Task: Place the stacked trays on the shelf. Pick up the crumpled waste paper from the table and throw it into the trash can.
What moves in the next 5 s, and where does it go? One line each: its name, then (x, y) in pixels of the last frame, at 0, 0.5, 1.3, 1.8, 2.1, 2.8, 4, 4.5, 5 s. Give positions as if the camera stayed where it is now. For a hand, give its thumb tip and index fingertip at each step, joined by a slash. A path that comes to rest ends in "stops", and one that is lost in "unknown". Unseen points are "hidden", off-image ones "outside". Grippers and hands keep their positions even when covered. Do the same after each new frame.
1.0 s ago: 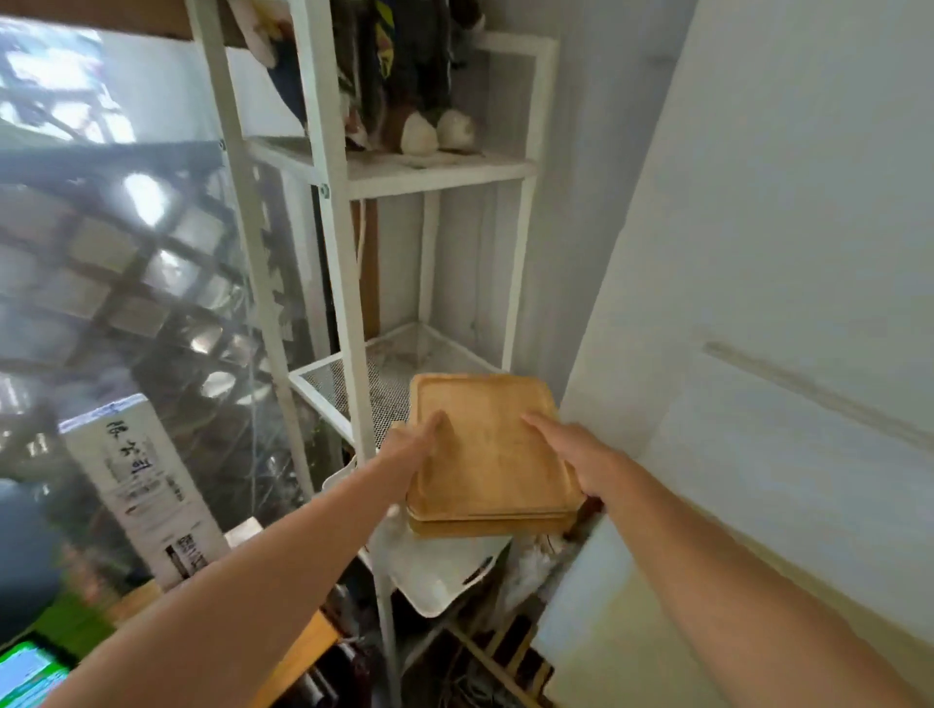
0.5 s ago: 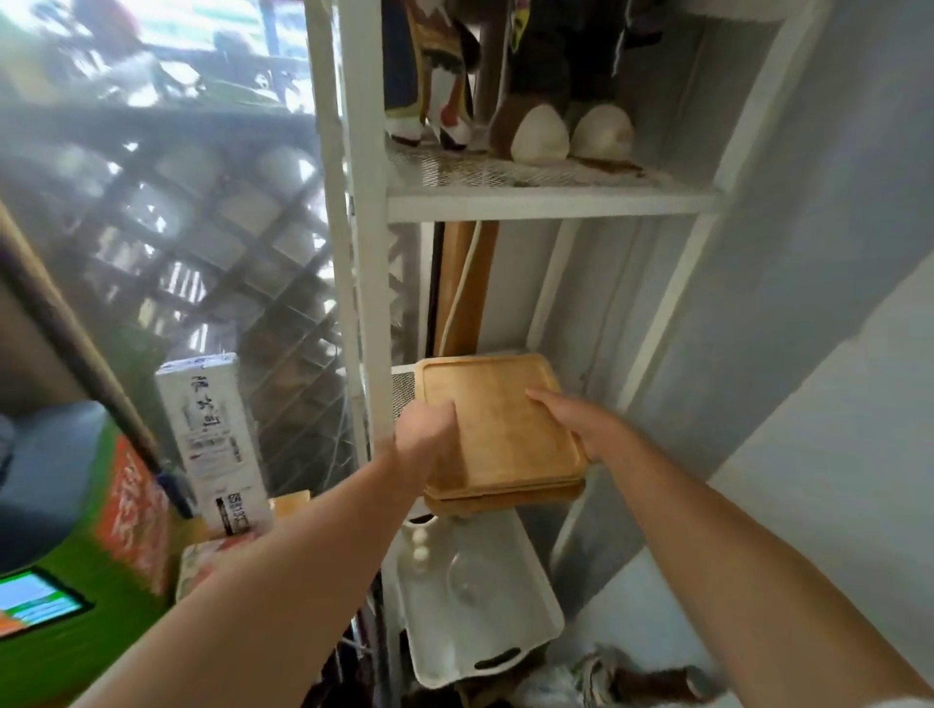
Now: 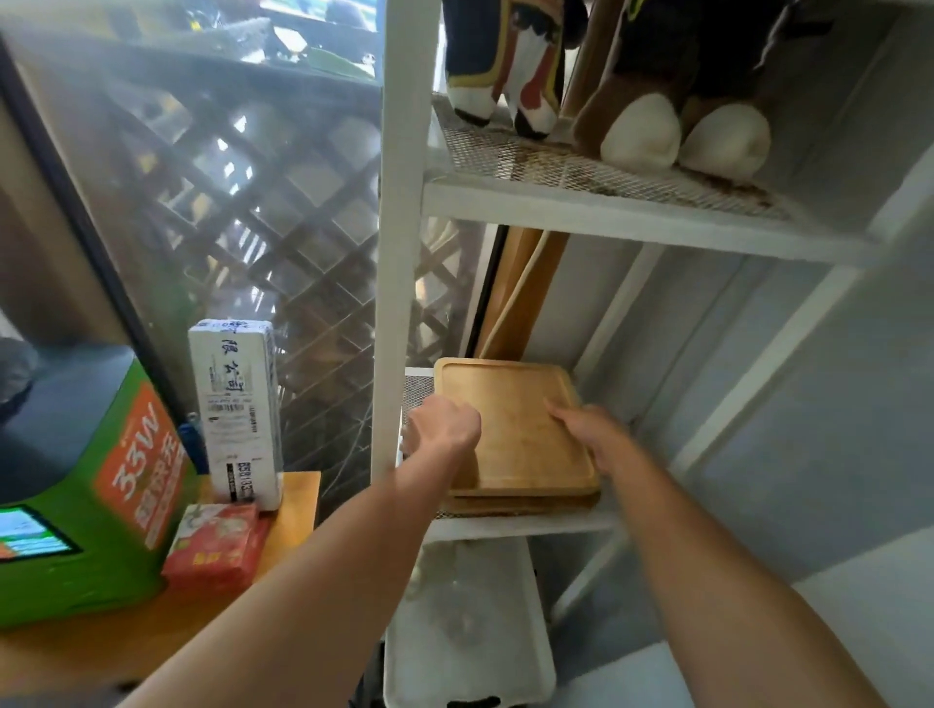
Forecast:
stack of wooden trays: (511, 435) (507, 435) (506, 430) (528, 410) (528, 410) (528, 410) hidden hidden hidden
left hand: (457, 408)/(454, 426) (454, 406)/(434, 421) (474, 432)/(434, 413) (459, 605)/(458, 559) outside outside outside outside outside
right hand: (538, 395)/(558, 413) (534, 401)/(545, 424) (542, 423)/(572, 426) (486, 589)/(500, 611) outside outside outside outside outside

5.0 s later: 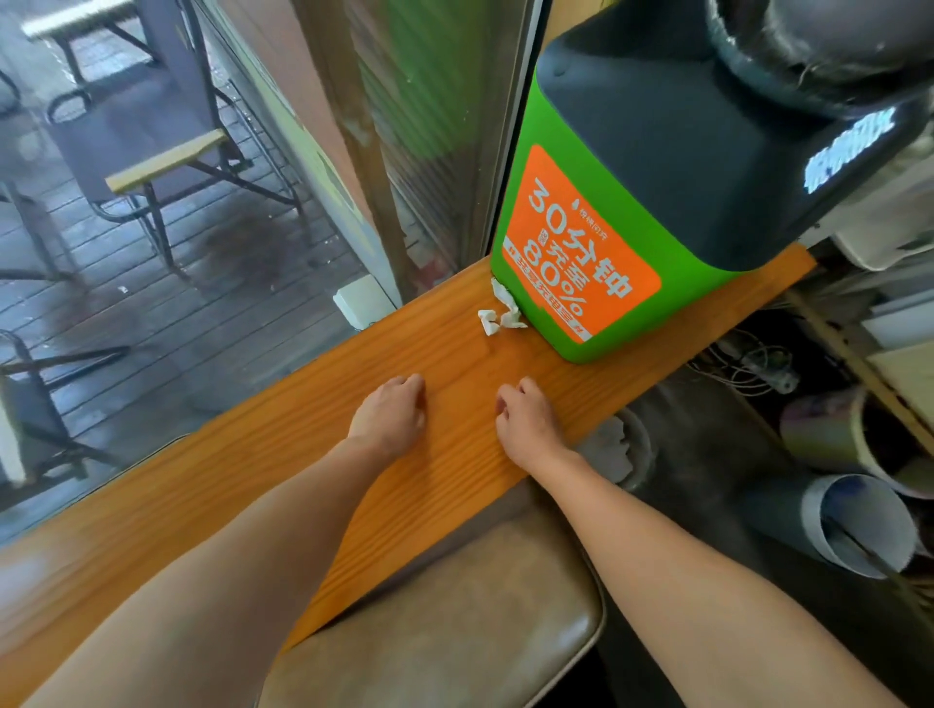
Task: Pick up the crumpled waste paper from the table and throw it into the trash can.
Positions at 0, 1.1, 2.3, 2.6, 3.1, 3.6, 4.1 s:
larger crumpled white paper: (502, 312) (501, 294) (466, 390) (500, 401) hidden hidden hidden
left hand: (416, 404)/(421, 399) (502, 322)/(496, 295) (466, 383)/(457, 383) (504, 393)/(489, 391) (669, 460)/(647, 442) (683, 483)/(672, 478) (599, 452)/(599, 449)
right hand: (506, 408)/(501, 410) (508, 335)/(510, 299) (523, 381)/(512, 373) (557, 401)/(548, 395) (717, 458)/(709, 451) (720, 485)/(712, 481) (611, 462)/(612, 452)

